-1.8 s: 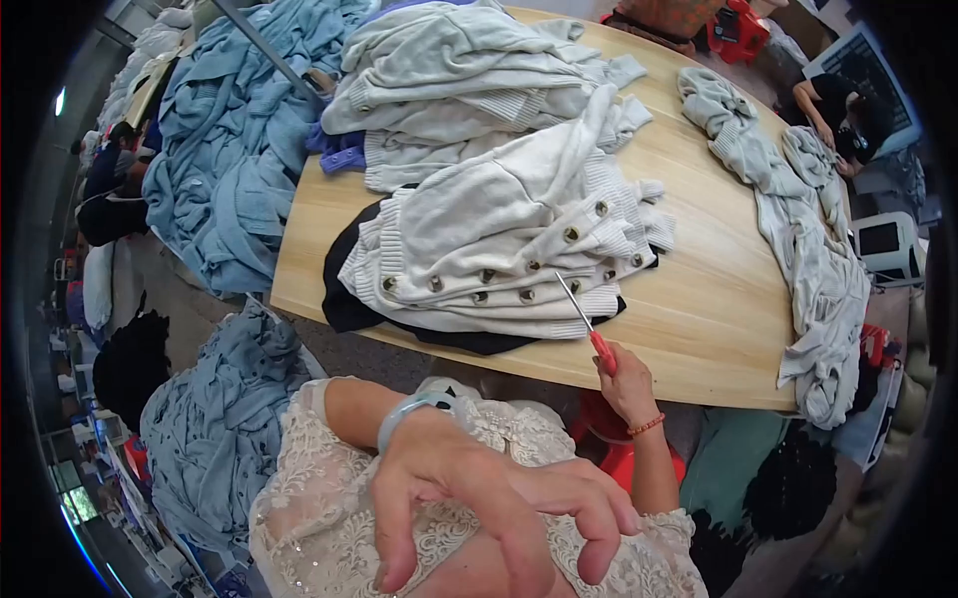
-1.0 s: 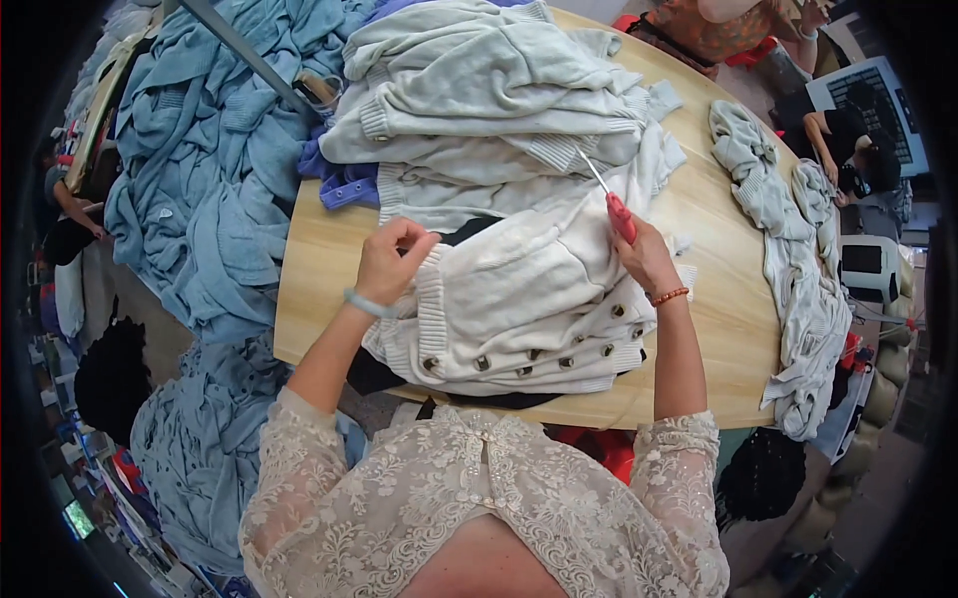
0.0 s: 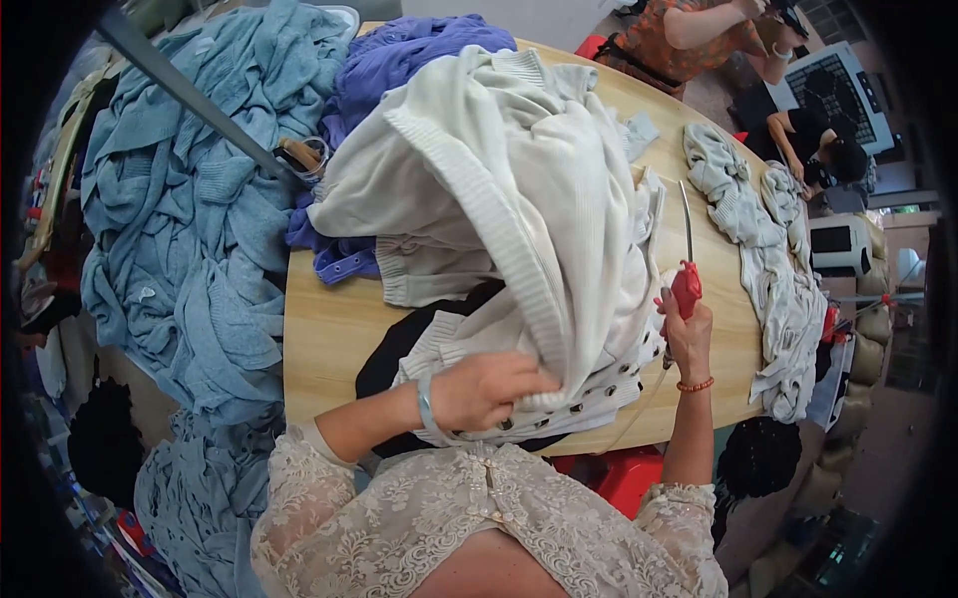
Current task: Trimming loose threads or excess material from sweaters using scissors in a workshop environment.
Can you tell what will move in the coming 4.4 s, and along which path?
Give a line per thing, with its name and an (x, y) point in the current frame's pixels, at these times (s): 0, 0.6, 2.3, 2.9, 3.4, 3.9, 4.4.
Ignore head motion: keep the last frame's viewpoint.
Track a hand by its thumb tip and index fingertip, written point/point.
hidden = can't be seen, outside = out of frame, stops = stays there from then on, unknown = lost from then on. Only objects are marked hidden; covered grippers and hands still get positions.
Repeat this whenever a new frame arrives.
red air blow gun with metal nozzle: (687, 284) (485, 186) (598, 447) (611, 386) (671, 355) (616, 380) (710, 342)
cream buttoned cardigan: (531, 209) (514, 253) (683, 335) (602, 317) (581, 366) (525, 338) (551, 338)
left hand: (506, 403)/(557, 384) (500, 431)/(520, 402) (398, 231)/(415, 180) (579, 435)/(588, 423) (433, 549)/(407, 516) (412, 425)/(409, 418) (406, 409)/(412, 401)
right hand: (665, 290)/(660, 308) (463, 243)/(502, 213) (596, 473)/(606, 459) (590, 405)/(616, 388) (657, 374)/(666, 354) (602, 402)/(615, 386) (685, 359)/(691, 354)

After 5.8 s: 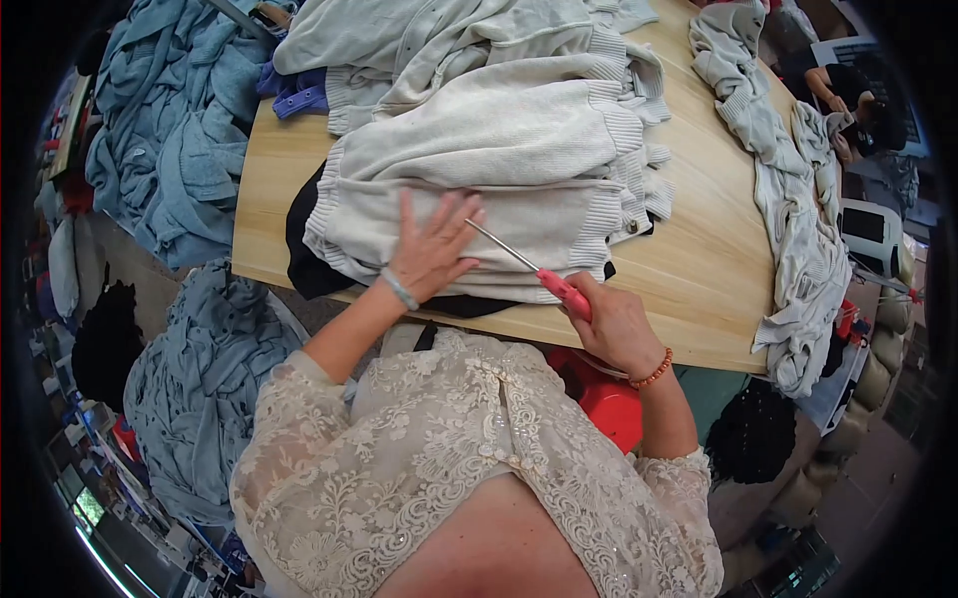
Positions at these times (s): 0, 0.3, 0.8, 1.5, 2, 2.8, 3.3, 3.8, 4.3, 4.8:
red air blow gun with metal nozzle: (560, 289) (477, 291) (435, 293) (645, 129) (515, 33) (697, 229) (637, 162) (625, 281) (469, 294) (513, 314)
cream buttoned cardigan: (479, 172) (478, 163) (478, 172) (492, 165) (471, 154) (503, 155) (497, 157) (479, 166) (480, 171) (494, 166)
left hand: (481, 261)/(485, 211) (363, 205)/(360, 175) (326, 228)/(337, 230) (418, 93)/(404, 88) (446, 317)/(458, 298) (370, 256)/(387, 239) (348, 251)/(347, 238) (362, 255)/(362, 242) (364, 256)/(361, 246) (416, 245)/(412, 226)
right hand: (561, 309)/(562, 287) (498, 311)/(497, 285) (459, 313)/(458, 289) (615, 137)/(614, 162) (492, 75)/(527, 59) (672, 238)/(674, 234) (629, 196)/(640, 175) (620, 299)/(634, 286) (488, 316)/(487, 296) (531, 331)/(534, 314)

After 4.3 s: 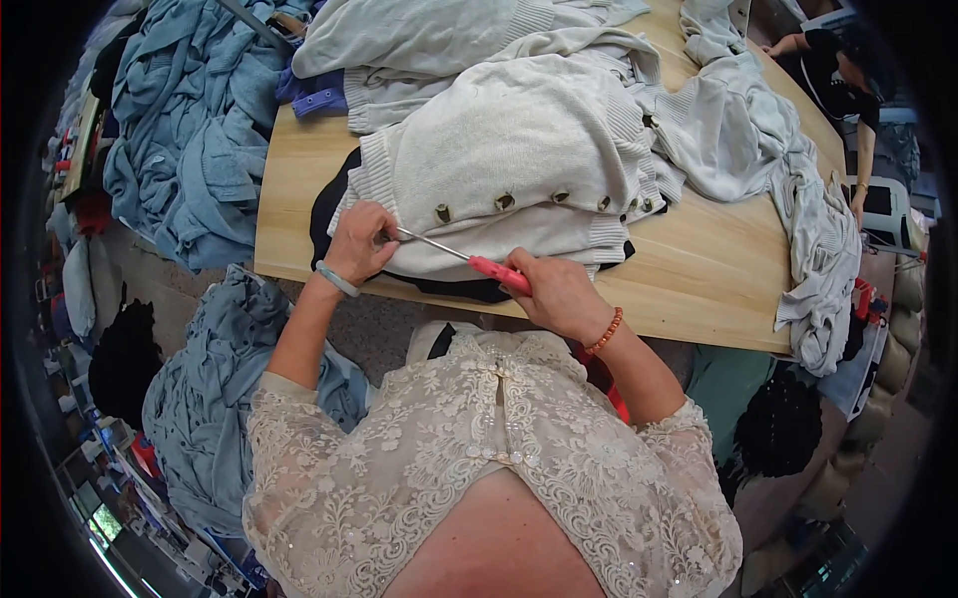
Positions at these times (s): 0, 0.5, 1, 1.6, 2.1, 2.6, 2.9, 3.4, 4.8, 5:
red air blow gun with metal nozzle: (497, 272) (540, 291) (569, 295) (603, 297) (594, 304) (616, 303) (631, 311) (649, 308) (589, 45) (598, 66)
cream buttoned cardigan: (501, 157) (525, 153) (547, 148) (586, 158) (581, 150) (585, 154) (617, 155) (522, 139) (466, 31) (466, 31)
cream buttoned cardigan: (419, 30) (419, 30) (419, 30) (419, 30) (419, 30) (419, 30) (419, 30) (419, 30) (512, 72) (523, 78)
left hand: (392, 242)/(389, 230) (442, 230)/(438, 211) (481, 211)/(487, 205) (537, 211)/(546, 195) (541, 192)/(549, 187) (577, 207)/(592, 196) (614, 211)/(625, 207) (601, 223)/(605, 219) (469, 199)/(476, 162) (496, 151)/(505, 99)
right hand: (517, 293)/(515, 274) (560, 307)/(561, 290) (577, 315)/(579, 302) (609, 311)/(614, 302) (601, 320)/(606, 312) (618, 319)/(625, 315) (633, 326)/(638, 322) (643, 320)/(649, 320) (559, 65)/(595, 74) (574, 90)/(599, 94)

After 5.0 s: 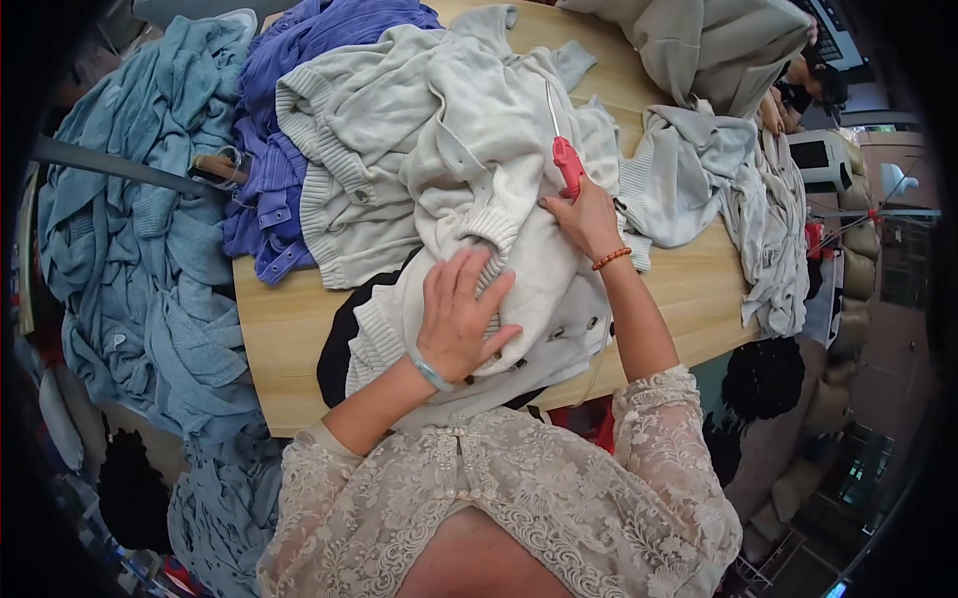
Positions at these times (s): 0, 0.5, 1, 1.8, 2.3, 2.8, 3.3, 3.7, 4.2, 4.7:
red air blow gun with metal nozzle: (567, 164) (596, 209) (631, 245) (704, 244) (703, 222) (677, 290) (633, 348) (549, 373) (498, 379) (631, 303)
cream buttoned cardigan: (494, 194) (463, 211) (506, 224) (513, 342) (485, 279) (474, 273) (455, 282) (475, 270) (469, 265) (469, 274)
left hand: (504, 315)/(510, 270) (301, 279)/(291, 260) (450, 214)/(428, 183) outside (357, 405)/(346, 377) (586, 323)/(606, 290) (569, 318)/(584, 280) (471, 356)/(422, 327) (361, 362)/(350, 344) (363, 237)/(358, 224)
right hand: (548, 199)/(570, 194) (584, 248)/(591, 231) (611, 283)/(616, 259) (684, 266)/(689, 245) (689, 250)/(701, 235) (671, 302)/(681, 286) (637, 363)/(641, 343) (567, 382)/(565, 365) (521, 389)/(511, 370) (615, 309)/(620, 290)

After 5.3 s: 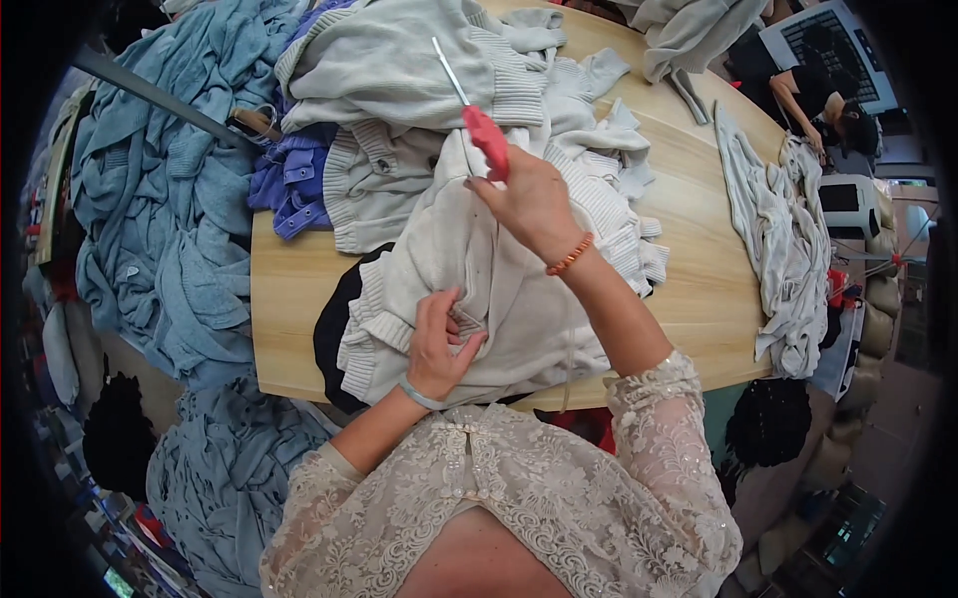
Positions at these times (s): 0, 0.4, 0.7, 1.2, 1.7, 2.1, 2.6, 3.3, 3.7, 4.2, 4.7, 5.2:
red air blow gun with metal nozzle: (485, 139) (475, 110) (595, 143) (672, 339) (564, 410) (578, 403) (601, 402) (608, 398) (633, 391) (640, 377) (667, 369) (653, 297)
cream buttoned cardigan: (479, 269) (464, 261) (491, 266) (519, 273) (507, 274) (517, 281) (536, 279) (526, 252) (538, 263) (514, 241) (514, 249) (585, 352)
cream buttoned cardigan: (696, 30) (696, 30) (696, 30) (696, 30) (696, 30) (696, 30) (696, 30) (696, 30) (696, 30) (696, 30) (696, 30) (483, 57)
left hand: (478, 333)/(458, 293) (470, 394)/(477, 381) (425, 376)/(432, 364) (434, 389)/(444, 374) (434, 382)/(438, 378) (483, 375)/(492, 360) (533, 357)/(541, 341) (552, 325)/(560, 320) (592, 306)/(597, 301) (611, 278)/(610, 270) (628, 291)/(632, 277) (422, 70)/(378, 58)
right hand: (476, 183)/(499, 164) (469, 151)/(489, 136) (571, 184)/(575, 176) (667, 348)/(678, 348) (574, 418)/(575, 405) (586, 413)/(583, 399) (603, 414)/(606, 401) (615, 410)/(621, 403) (633, 402)/(638, 394) (640, 391)/(646, 382) (659, 376)/(662, 369) (635, 300)/(636, 314)

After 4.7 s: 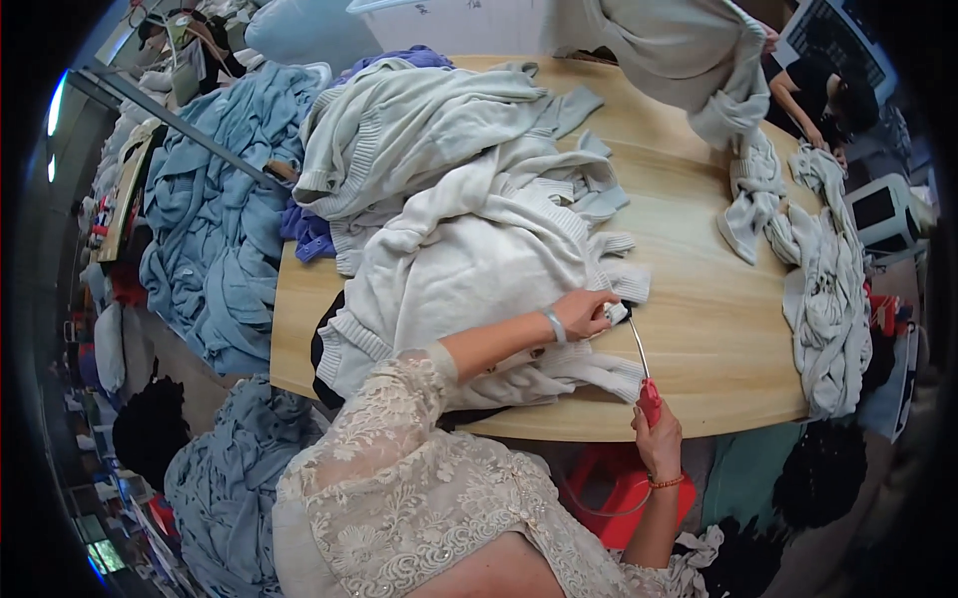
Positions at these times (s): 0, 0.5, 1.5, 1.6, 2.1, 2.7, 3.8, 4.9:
red air blow gun with metal nozzle: (650, 401) (603, 308) (482, 177) (476, 187) (701, 245) (658, 347) (438, 400) (629, 370)
cream buttoned cardigan: (472, 269) (537, 369) stops
cream buttoned cardigan: (427, 127) (430, 123) (407, 277) (401, 283) (460, 279) (472, 276) stops
left hand: (600, 314)/(606, 300) (400, 126)/(369, 119) (349, 488)/(363, 479) (343, 492)/(354, 485) (345, 367)/(352, 363) (564, 340)/(582, 311) (361, 359)/(352, 335) (413, 369)/(412, 341)
right hand: (638, 408)/(644, 401) (580, 311)/(588, 327) (456, 226)/(495, 206) (463, 229)/(486, 213) (679, 261)/(680, 279) (652, 359)/(662, 351) (457, 414)/(467, 402) (617, 385)/(630, 384)

